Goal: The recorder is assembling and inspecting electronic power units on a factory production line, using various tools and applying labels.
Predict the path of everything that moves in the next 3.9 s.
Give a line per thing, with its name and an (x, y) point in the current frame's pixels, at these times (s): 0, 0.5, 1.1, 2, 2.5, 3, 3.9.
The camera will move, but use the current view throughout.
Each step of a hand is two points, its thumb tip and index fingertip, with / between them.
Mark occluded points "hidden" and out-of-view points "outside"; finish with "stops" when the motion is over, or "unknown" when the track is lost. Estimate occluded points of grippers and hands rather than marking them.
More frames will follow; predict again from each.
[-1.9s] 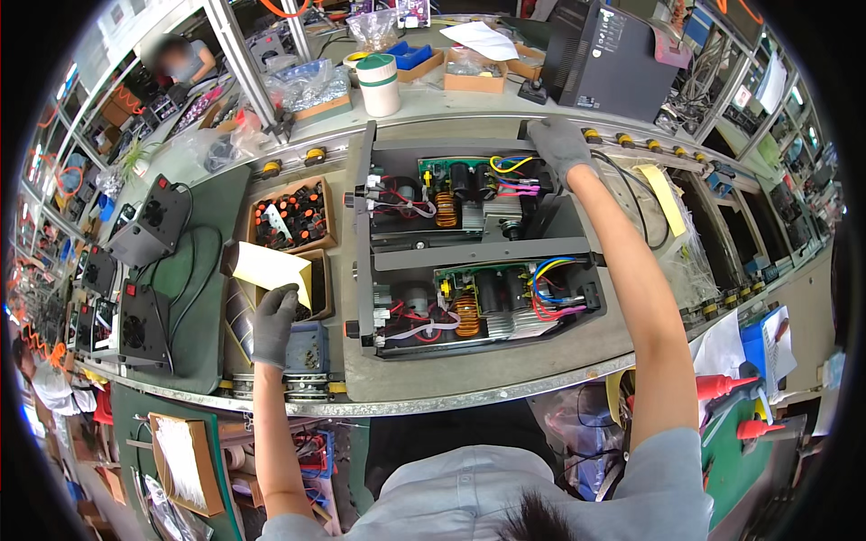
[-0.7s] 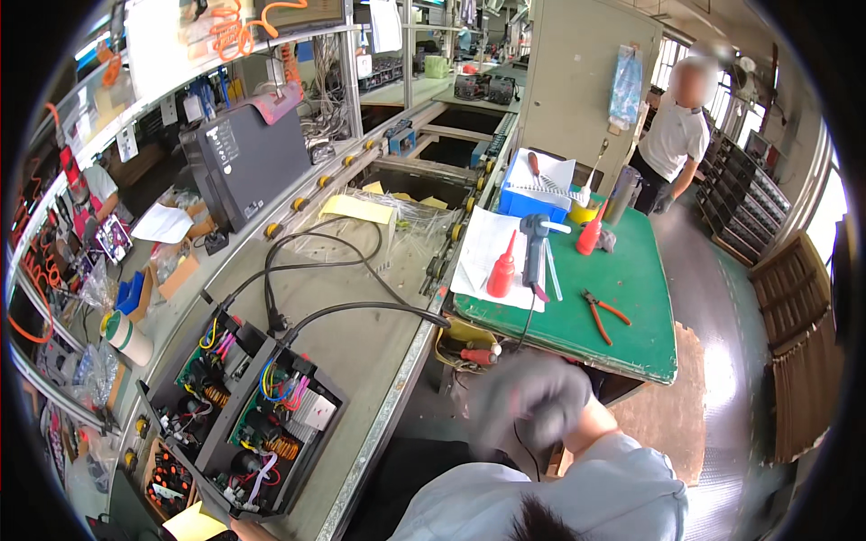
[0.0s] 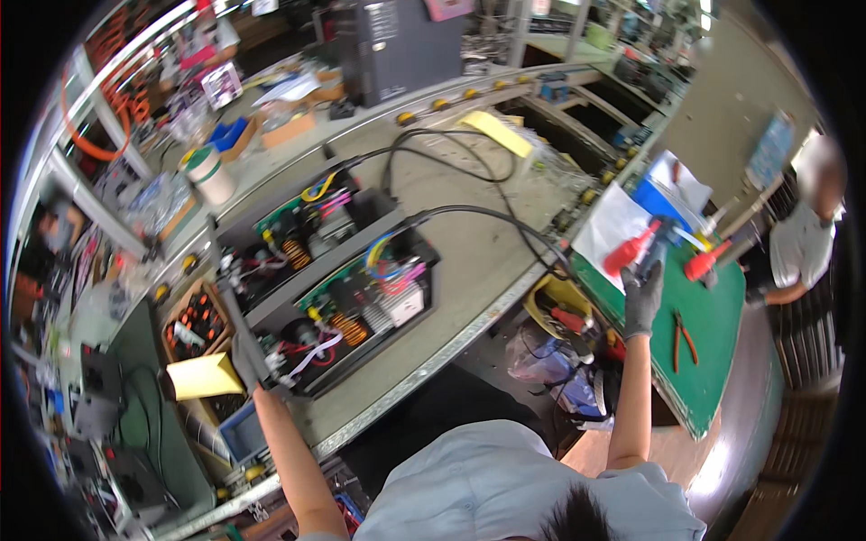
red glue squeeze bottle: (625, 254) (635, 178) (371, 90) (320, 141) (345, 118) (313, 109) (236, 217)
left hand: (243, 336)/(251, 329) (220, 266)/(214, 253) (359, 217)/(356, 201) (363, 216)/(357, 210) (381, 288)/(389, 277) (250, 361)/(229, 334) (260, 294)/(262, 287)
right hand: (626, 270)/(660, 261) (628, 195)/(636, 179) (411, 70)/(427, 39) (326, 145)/(325, 119) (368, 88)/(378, 81) (362, 90)/(367, 108) (235, 230)/(218, 210)

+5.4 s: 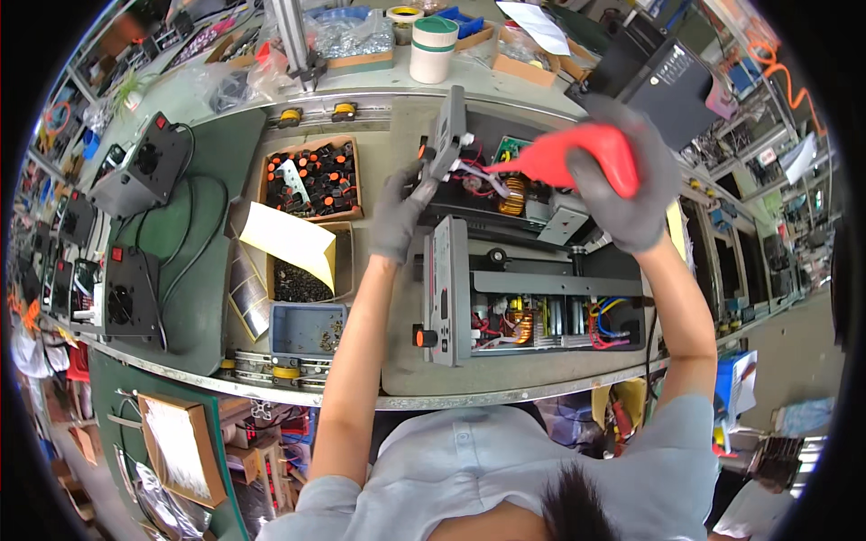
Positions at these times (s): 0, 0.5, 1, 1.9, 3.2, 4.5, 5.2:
red glue squeeze bottle: (575, 157) (545, 173) (544, 164) (525, 143) (517, 109) (566, 104) (512, 120)
open grey power unit with orange knob: (521, 196) (533, 172) (540, 169) (534, 172) (503, 162) (505, 181) (518, 201)
left hand: (430, 184)/(420, 167) (459, 156)/(444, 152) (466, 158)/(450, 153) (457, 146)/(447, 147) (419, 133)/(414, 137) (410, 181)/(402, 170) (378, 246)/(371, 227)
right hand: (557, 156)/(578, 110) (533, 175)/(536, 147) (530, 169)/(535, 141) (523, 144)/(536, 114) (514, 108)/(535, 80) (582, 82)/(594, 56) (517, 105)/(527, 73)

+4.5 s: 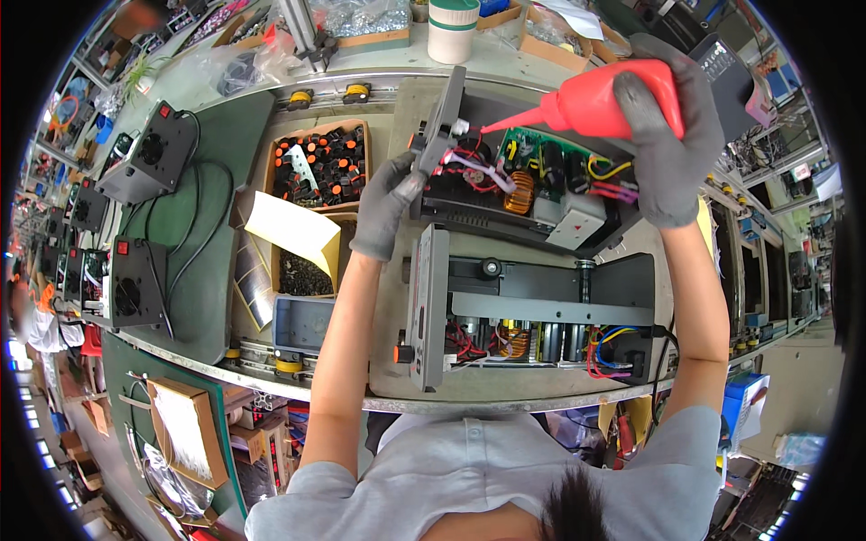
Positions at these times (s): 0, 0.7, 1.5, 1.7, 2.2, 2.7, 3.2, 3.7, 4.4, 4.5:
red glue squeeze bottle: (602, 101) (534, 118) (691, 386) (679, 361) (677, 383) (513, 349) (504, 344) (576, 419) (534, 392) (547, 397)
open grey power unit with orange knob: (528, 176) (545, 203) stops
open grey power unit with orange knob: (530, 314) (530, 314) (530, 314) (530, 314) (530, 314) (530, 314) (525, 308) (539, 294) (550, 299) (548, 298)
left hand: (420, 174)/(414, 158) (377, 251)/(372, 227) (604, 404)/(612, 373) (607, 404)/(611, 372) (583, 418)/(590, 395) (427, 400)/(400, 371) (428, 369)/(407, 312) (423, 328)/(404, 288) (444, 333)/(424, 290) (439, 333)/(421, 290)
right hand: (623, 77)/(638, 46) (541, 99)/(554, 61) (707, 389)/(749, 358) (684, 354)/(718, 331) (679, 380)/(726, 339) (492, 346)/(496, 324) (489, 340)/(488, 320) (572, 426)/(616, 416) (529, 374)/(539, 367) (537, 387)/(554, 382)

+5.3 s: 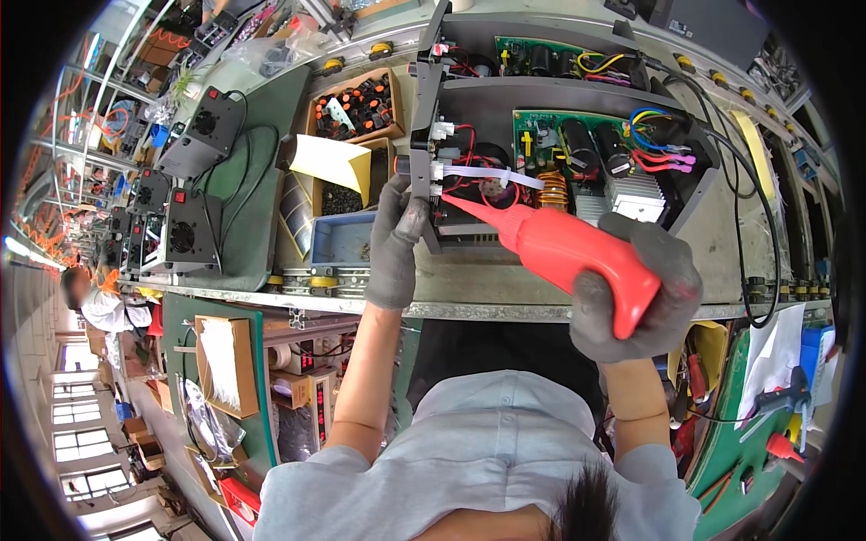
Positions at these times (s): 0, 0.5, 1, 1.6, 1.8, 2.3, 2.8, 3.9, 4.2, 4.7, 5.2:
red glue squeeze bottle: (568, 253) (545, 242) (557, 241) (548, 239) (540, 248) (592, 284) (577, 281) (792, 337) (781, 351) (789, 345) (789, 345)
open grey power unit with orange knob: (555, 162) (557, 162) (559, 160) (565, 194) (561, 202) stops
black power cords: (731, 156) (731, 156) (731, 156) (731, 156) (731, 156) (731, 156) (731, 156) (731, 156) (731, 156) (706, 163) (612, 35)
left hand: (420, 205)/(419, 177) (423, 206)/(423, 178) (423, 209)/(422, 181) (435, 255)/(420, 201) (436, 261)/(422, 203) (436, 267)/(424, 208) (434, 268)/(428, 209) (322, 135)/(328, 115) outside (630, 112)/(619, 104) outside
right hand: (564, 268)/(613, 234) (545, 259)/(594, 224) (545, 263)/(608, 223) (546, 259)/(602, 216) (543, 267)/(574, 226) (577, 310)/(630, 286) (566, 305)/(596, 276) (786, 330)/(799, 329) (775, 345)/(785, 354) (747, 359)/(768, 365) (742, 352)/(758, 350)

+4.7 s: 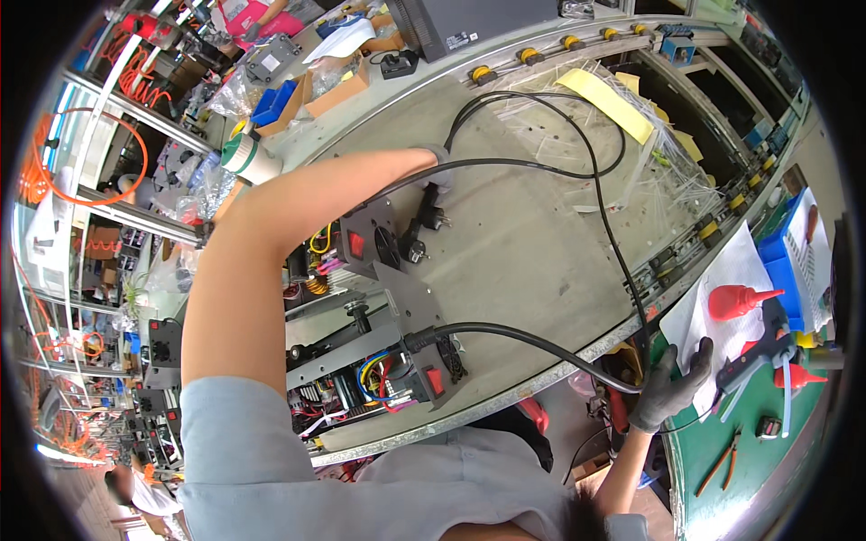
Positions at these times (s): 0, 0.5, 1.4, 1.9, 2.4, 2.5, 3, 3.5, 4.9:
open grey power unit with orange knob: (332, 250) (332, 250) (332, 250) (277, 311) (203, 471) stops
open grey power unit with orange knob: (368, 358) (368, 358) (368, 358) (332, 433) (256, 531) stops
open dark power unit with silver bar: (165, 352) (165, 352) (165, 352) (165, 352) (165, 352) (165, 352) (166, 361) (180, 350) (264, 245)
open dark power unit with silver bar: (162, 426) (162, 426) (162, 426) (162, 426) (162, 426) (162, 426) (186, 453) (202, 455) (350, 394)
yellow label backing strip: (245, 376) (245, 376) (245, 376) (245, 376) (245, 376) (245, 376) (275, 362) hidden (252, 400)
grey conveyor pallet: (453, 270) (453, 270) (355, 326) (374, 315) (346, 410) (346, 410) hidden hidden hidden
dark green conveyor pallet: (191, 426) (191, 426) (191, 426) (191, 426) (191, 426) (191, 426) (186, 434) (220, 412) (385, 290)
black power cords: (541, 165) (376, 121) (292, 315) (312, 295) hidden hidden hidden hidden hidden
left hand: (436, 182)/(427, 178) (130, 178)/(138, 165) (248, 421)/(243, 390) (366, 391)/(341, 342) (229, 417)/(224, 416) (229, 417)/(224, 416) (234, 413)/(230, 417) (277, 393)/(265, 400) (302, 350)/(306, 336)
right hand: (676, 349)/(708, 339) (666, 346)/(688, 331) (354, 474)/(341, 472) (403, 351)/(381, 327) (312, 356)/(282, 357) (277, 382)/(264, 388) (290, 348)/(290, 325) (291, 384)/(298, 382) (336, 387)/(331, 383)

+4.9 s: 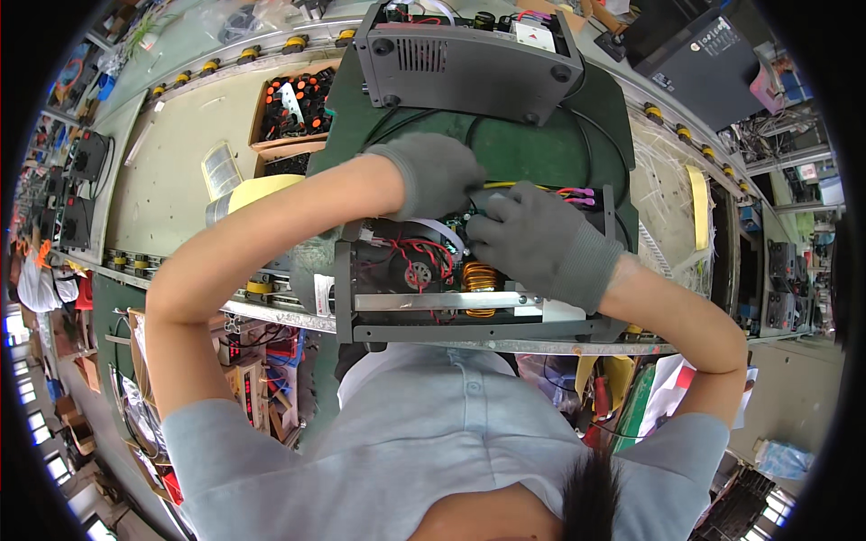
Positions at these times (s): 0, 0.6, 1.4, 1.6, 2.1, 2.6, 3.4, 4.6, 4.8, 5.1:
open dark power unit with silver bar: (471, 65) (471, 65) (459, 66) (468, 70) (494, 112) (490, 126) stops
blue hot glue gun: hidden hidden hidden hidden hidden hidden (698, 423) (603, 40) (570, 46) (564, 48)
left hand: (458, 191)/(463, 180) (459, 228)/(480, 220) (454, 255)/(481, 244) (478, 297)/(496, 268) (461, 109)/(500, 100) (486, 73)/(498, 65) (463, 89)/(467, 85) (445, 48)/(468, 44) (434, 46)/(458, 37) (432, 42)/(458, 32)
right hand: (502, 259)/(486, 250) (527, 260)/(506, 245) (467, 63)/(468, 28) (468, 84)/(471, 51) (504, 139)/(505, 93) (744, 313)/(749, 298) (673, 434)/(680, 442) (633, 101)/(622, 81) (606, 104)/(606, 94) (604, 100)/(610, 87)

